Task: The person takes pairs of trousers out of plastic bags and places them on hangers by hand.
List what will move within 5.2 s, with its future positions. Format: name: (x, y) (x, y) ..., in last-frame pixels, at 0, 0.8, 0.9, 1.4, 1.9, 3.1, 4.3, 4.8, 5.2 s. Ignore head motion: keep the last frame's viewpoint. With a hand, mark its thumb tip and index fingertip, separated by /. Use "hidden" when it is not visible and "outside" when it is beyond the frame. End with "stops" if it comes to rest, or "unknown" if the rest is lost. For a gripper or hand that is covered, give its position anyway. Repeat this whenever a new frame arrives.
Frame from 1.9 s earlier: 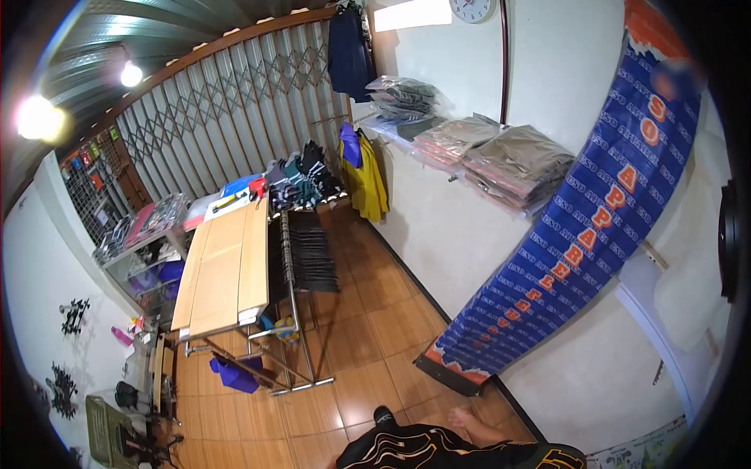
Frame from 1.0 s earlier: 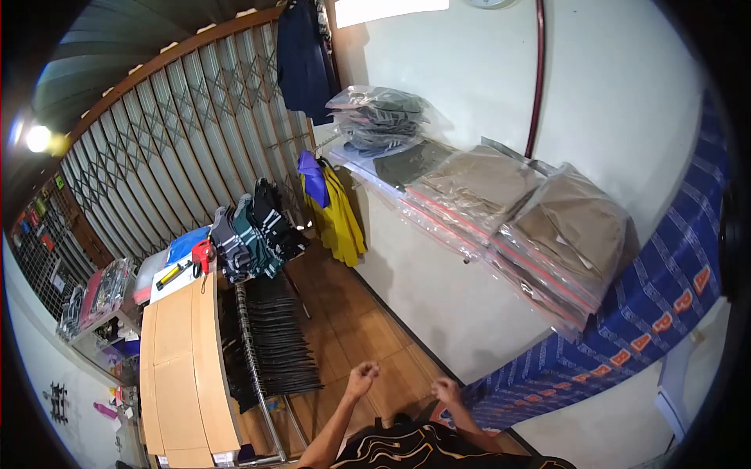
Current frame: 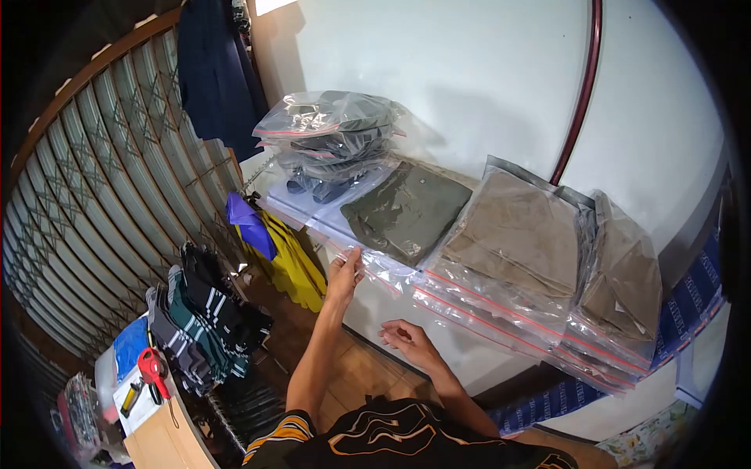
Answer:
olive green trousers: (407, 211) (353, 276) (354, 288) (387, 434) outside hidden outside stops
clear plastic zip bag: (399, 223) (337, 299) (337, 315) (389, 451) outside hidden outside hidden outside
left hand: (355, 249)/(359, 258) (262, 330)/(290, 315) (258, 344)/(294, 331) (326, 463)/(339, 445) outside unknown
right hand: (386, 336)/(382, 327) (378, 319)/(378, 299) (384, 331)/(382, 310) (430, 431)/(415, 416) outside unknown

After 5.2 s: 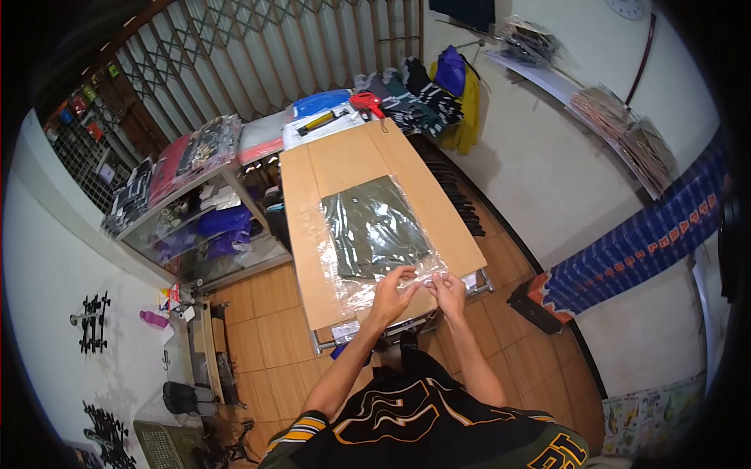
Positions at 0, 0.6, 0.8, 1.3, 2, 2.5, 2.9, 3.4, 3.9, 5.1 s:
left hand: (417, 283)/(411, 269) (424, 275)/(421, 269) (425, 276)/(422, 270) (425, 279)/(425, 272) (427, 277)/(428, 271) (428, 275)/(426, 273) (421, 275)/(421, 267) (404, 274)/(400, 260) (385, 278)/(385, 270) (337, 244)/(333, 236)

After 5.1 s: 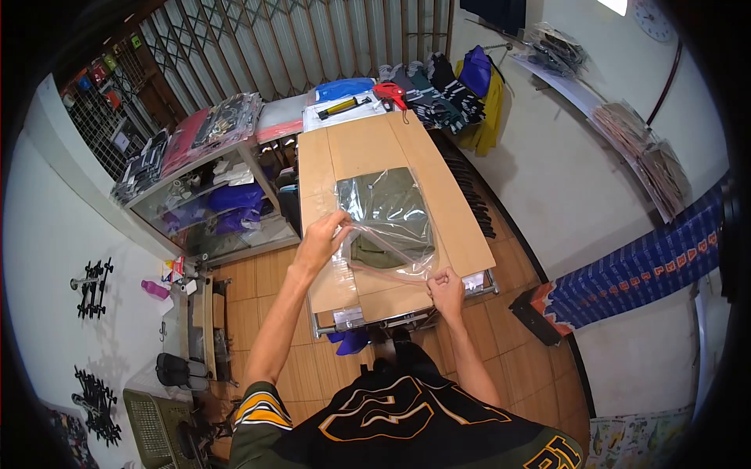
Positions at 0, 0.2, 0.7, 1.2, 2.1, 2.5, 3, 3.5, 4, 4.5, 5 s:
olive green trousers: (385, 217) (385, 217) (385, 217) (385, 217) (391, 243) (389, 246) (390, 244) (398, 240) stops
clear plastic zip bag: (384, 232) (385, 230) (391, 225) (390, 229) (385, 237) (384, 240) (371, 163) (255, 124) (167, 292) (181, 277) (203, 216)
left hand: (349, 228)/(345, 219) (355, 227)/(353, 220) (375, 226)/(367, 209) (367, 194)/(350, 180) (332, 186)/(321, 186) (329, 184)/(325, 194) (317, 99)/(315, 109) (198, 101)/(209, 106) (109, 277)/(119, 281) (140, 253)/(145, 256) (172, 190)/(175, 193)
right hand: (432, 278)/(435, 281) (433, 279)/(438, 285) (396, 280)/(395, 269) (395, 265)/(397, 260) (397, 275)/(396, 258) (390, 285)/(390, 258) (395, 283)/(390, 258) (377, 262)/(386, 243) (216, 280)/(227, 260) (220, 234)/(222, 237) (247, 184)/(248, 190)

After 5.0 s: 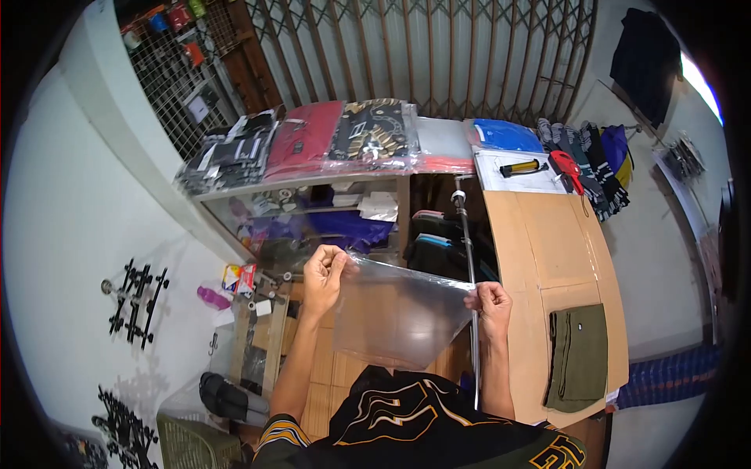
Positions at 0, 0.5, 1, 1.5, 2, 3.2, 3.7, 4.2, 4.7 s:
clear plastic zip bag: (401, 311) (445, 213) (469, 146) (451, 118) (441, 130) (438, 143) stops
left hand: (342, 253)/(345, 256) (396, 172)/(402, 173) (433, 108)/(438, 106) (427, 92)/(426, 92) (420, 100)/(416, 94) (438, 155)/(427, 141) (456, 155)/(454, 150) (368, 275)/(365, 276) (400, 321)/(401, 307)
right hand: (482, 283)/(476, 288) (519, 201)/(514, 207) (520, 126)/(520, 132) (468, 118)/(478, 112) (441, 150)/(446, 141) (447, 160)/(455, 152) (446, 174)/(452, 166) (420, 308)/(425, 308) (431, 374)/(434, 373)

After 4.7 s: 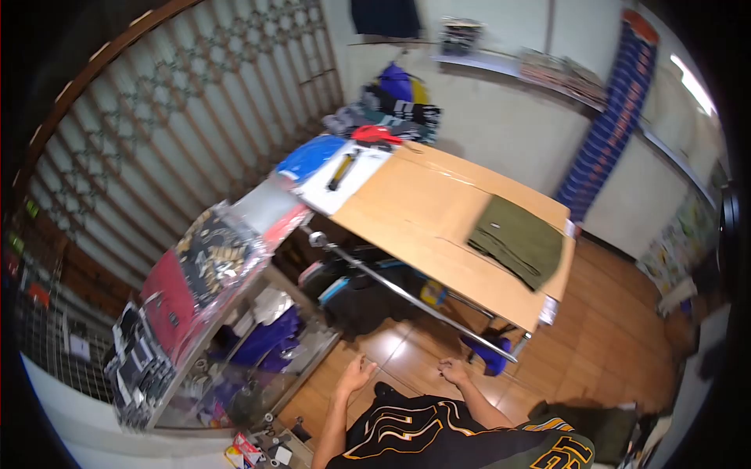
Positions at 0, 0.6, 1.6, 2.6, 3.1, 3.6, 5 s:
olive green trousers: (518, 242) (518, 242) (518, 242) (511, 244) (507, 248) (487, 238) (495, 229)
left hand: (376, 365)/(365, 355) (560, 374)/(558, 360) (555, 269)/(534, 255) (546, 253)/(533, 254) (561, 239)/(543, 245) (510, 251)/(495, 247) (550, 248)/(545, 243)
right hand: (440, 367)/(440, 364) (555, 421)/(556, 421) (594, 281)/(592, 277) (526, 209)/(517, 202) (518, 219)/(507, 212) (528, 229)/(519, 210) (538, 205)/(533, 205)

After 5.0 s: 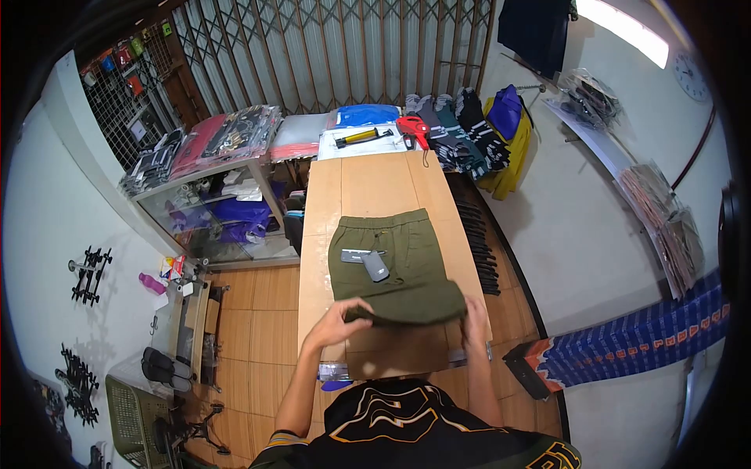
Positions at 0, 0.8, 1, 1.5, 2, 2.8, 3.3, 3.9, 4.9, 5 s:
black clip hanger: (100, 276) (100, 276) (100, 276) (100, 276) (100, 276) (100, 276) (100, 276) (100, 276) (117, 276) (133, 284)
left hand: (370, 323)/(372, 315) (404, 325)/(388, 297) (399, 323)/(386, 296) (392, 366)/(376, 345) (295, 444)/(292, 436) (195, 415)/(193, 408) (153, 366)/(152, 362) (108, 317)/(107, 317) (104, 295)/(106, 295) (116, 298)/(117, 297)
right hand: (463, 300)/(461, 295) (409, 320)/(423, 294) (409, 321)/(421, 295) (409, 339)/(417, 315) (292, 432)/(284, 423) (217, 401)/(216, 392) (156, 337)/(155, 330) (125, 281)/(128, 275) (131, 248)/(137, 247) (153, 262)/(159, 261)

